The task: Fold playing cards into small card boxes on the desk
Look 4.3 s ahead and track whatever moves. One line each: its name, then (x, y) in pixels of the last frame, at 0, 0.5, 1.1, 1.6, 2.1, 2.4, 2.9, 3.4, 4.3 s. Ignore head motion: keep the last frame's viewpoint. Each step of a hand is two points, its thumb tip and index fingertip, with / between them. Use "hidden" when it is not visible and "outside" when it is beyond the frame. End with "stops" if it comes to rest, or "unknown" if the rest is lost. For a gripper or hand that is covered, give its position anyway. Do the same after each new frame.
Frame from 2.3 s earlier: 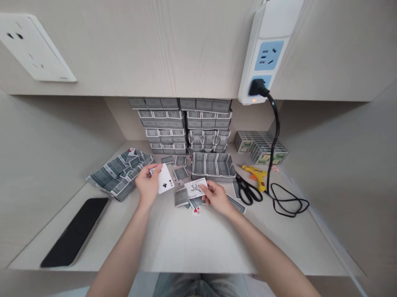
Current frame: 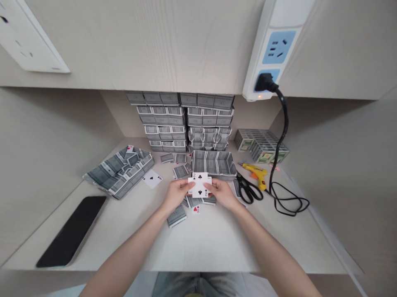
joker playing card: (209, 181) (209, 182) (212, 181) (209, 185) (208, 186) (206, 188) (205, 189) (204, 184) (204, 181)
left hand: (196, 184)/(197, 182) (197, 185)/(197, 183) (194, 186)/(198, 184) (196, 188)/(195, 188) (194, 185)/(189, 191) (192, 184)/(189, 192) (192, 183)/(188, 197) (191, 182)/(191, 191) (196, 189)/(199, 191)
right hand: (204, 185)/(203, 186) (204, 186)/(203, 187) (205, 185)/(205, 187) (203, 188)/(206, 195) (200, 190)/(200, 192) (198, 194)/(200, 196) (197, 194)/(198, 197) (200, 188)/(196, 190) (203, 186)/(201, 193)

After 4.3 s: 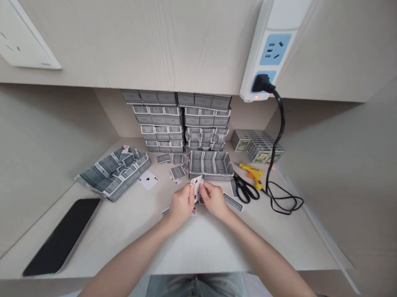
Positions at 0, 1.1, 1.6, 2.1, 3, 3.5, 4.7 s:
left hand: (194, 189)/(197, 192) (187, 186)/(189, 191) (190, 190)/(193, 191) (186, 184)/(189, 192) (190, 186)/(192, 196) (193, 186)/(194, 196) (189, 187)/(192, 180)
right hand: (201, 186)/(199, 193) (199, 187)/(193, 187) (199, 190)/(196, 191) (201, 189)/(200, 194) (201, 187)/(197, 197) (204, 185)/(203, 197) (203, 187)/(199, 180)

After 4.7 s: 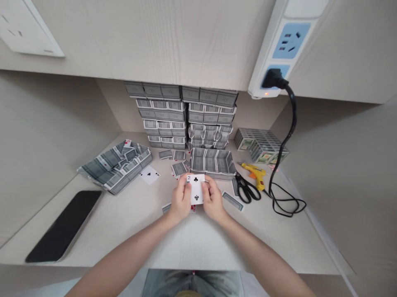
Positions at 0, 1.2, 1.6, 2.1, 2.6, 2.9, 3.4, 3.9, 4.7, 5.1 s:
two of clubs playing card: (196, 189) (197, 190) (196, 190) (196, 190) (196, 191) (196, 193) (196, 196) (196, 198) (197, 197) (195, 201)
joker playing card: hidden (202, 190) (202, 190) (203, 191) (203, 192) (203, 193) (203, 195) (203, 195) (202, 196) (201, 201)
left hand: (190, 185)/(192, 178) (190, 186)/(193, 178) (191, 186)/(193, 178) (191, 184)/(193, 178) (190, 183)/(193, 179) (189, 183)/(192, 181) (190, 185)/(193, 184) (189, 186)/(193, 188) (195, 189)/(192, 193) (196, 186)/(191, 195)
right hand: (203, 185)/(200, 178) (202, 184)/(199, 182) (202, 183)/(199, 182) (203, 183)/(201, 184) (203, 183)/(200, 184) (202, 184)/(200, 185) (202, 186)/(202, 186) (204, 185)/(202, 185) (201, 183)/(204, 195) (199, 187)/(201, 197)

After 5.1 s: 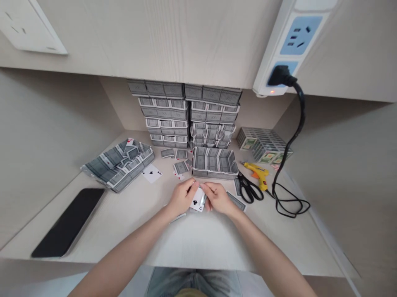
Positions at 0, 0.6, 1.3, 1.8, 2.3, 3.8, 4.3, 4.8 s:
two of clubs playing card: (197, 200) (194, 202) (198, 182) (198, 187) (197, 181) (195, 188) (196, 190) (196, 191)
joker playing card: (203, 200) (198, 203) (206, 177) (205, 188) (204, 179) (203, 191) stops
left hand: (198, 185)/(193, 194) (202, 189)/(193, 197) (200, 184)/(195, 183) (201, 187)/(193, 189) (195, 178)/(194, 185) (188, 183)/(193, 183) stops
right hand: (201, 186)/(203, 196) (196, 195)/(197, 199) (205, 182)/(203, 184) (205, 183)/(204, 181) (203, 182)/(206, 181) (201, 183)/(201, 181) stops

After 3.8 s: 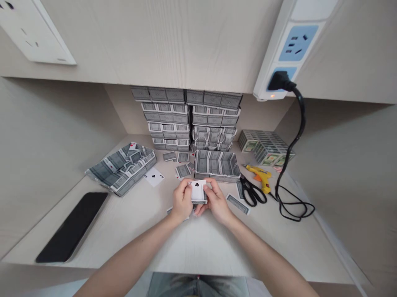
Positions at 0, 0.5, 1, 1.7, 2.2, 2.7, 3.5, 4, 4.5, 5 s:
two of clubs playing card: (198, 191) (199, 194) (198, 195) (198, 200) (200, 192) (199, 196) (201, 201) (202, 198) (200, 195) (200, 192)
left hand: (190, 187)/(195, 187) (191, 188)/(196, 187) (191, 188)/(194, 189) (195, 192)/(199, 196) (196, 186)/(200, 186) (198, 182)/(202, 187) (200, 187)/(197, 196) (201, 187)/(199, 190) (198, 182)/(201, 187) (202, 185)/(201, 188)
right hand: (203, 186)/(203, 184) (204, 186)/(205, 186) (205, 187)/(203, 185) (202, 188)/(193, 197) (205, 184)/(197, 185) (202, 188)/(194, 186) (201, 189)/(203, 202) (203, 189)/(199, 191) (204, 190)/(198, 188) (204, 187)/(202, 188)

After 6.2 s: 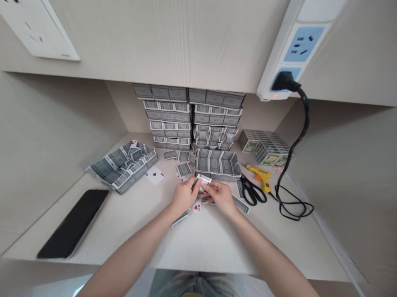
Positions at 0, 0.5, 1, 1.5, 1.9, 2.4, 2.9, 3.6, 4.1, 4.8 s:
two of clubs playing card: (202, 180) (201, 184) (202, 190) (202, 189) (195, 176) (197, 173) (203, 181) (204, 184) (204, 186) (212, 183)
joker playing card: (208, 180) (207, 185) (205, 190) (205, 190) (212, 179) (213, 180) (211, 184) (209, 185) (207, 187) (215, 183)
left hand: (200, 183)/(197, 188) (196, 181)/(197, 175) (198, 182)/(203, 180) (196, 183)/(201, 180) (188, 176)/(191, 171) (192, 178)/(192, 175) (203, 192)/(203, 193) (202, 194)/(203, 192) (206, 197)/(205, 190) (210, 201)/(207, 197)
right hand: (203, 185)/(203, 186) (205, 185)/(206, 190) (206, 188)/(202, 187) (205, 189)/(200, 184) (215, 178)/(213, 179) (216, 181)/(214, 177) (212, 186)/(211, 176) (208, 184)/(208, 179) (207, 187)/(206, 181) (207, 188)/(209, 176)

